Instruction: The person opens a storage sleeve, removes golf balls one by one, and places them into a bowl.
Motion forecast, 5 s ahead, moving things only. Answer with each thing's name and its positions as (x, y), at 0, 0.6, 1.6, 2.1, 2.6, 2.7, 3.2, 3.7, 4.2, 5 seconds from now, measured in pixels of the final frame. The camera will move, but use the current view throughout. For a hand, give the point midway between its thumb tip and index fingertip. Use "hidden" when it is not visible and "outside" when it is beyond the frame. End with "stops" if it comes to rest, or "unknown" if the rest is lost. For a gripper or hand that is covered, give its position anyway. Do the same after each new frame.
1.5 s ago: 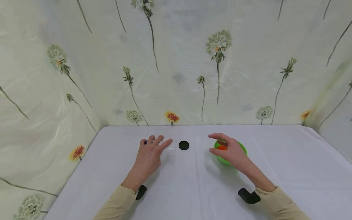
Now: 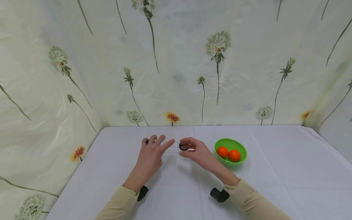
blue golf ball: (148, 143) (148, 143) (181, 148) (185, 146) (187, 145) (189, 145) (197, 143) (209, 140) (220, 139) (230, 141)
right hand: (187, 145) (184, 146) (186, 146) (190, 145) (192, 144) (194, 144) (202, 142) (213, 139) (223, 138) (234, 140)

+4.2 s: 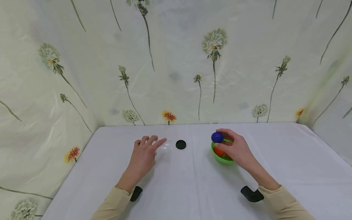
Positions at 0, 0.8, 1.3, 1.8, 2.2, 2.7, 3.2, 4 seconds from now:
clear plastic golf ball tube: (155, 146) (156, 146) (158, 146) (157, 145) (156, 144) (156, 138) (155, 132) (157, 133)
blue golf ball: (217, 137) (227, 139) (226, 142) (225, 145) stops
left hand: (167, 145) (169, 146) (170, 146) (169, 144) (169, 143) (169, 140) (167, 132) (164, 131)
right hand: (220, 137) (230, 138) (231, 140) (226, 137) (222, 136) (219, 135) (216, 135) (216, 137)

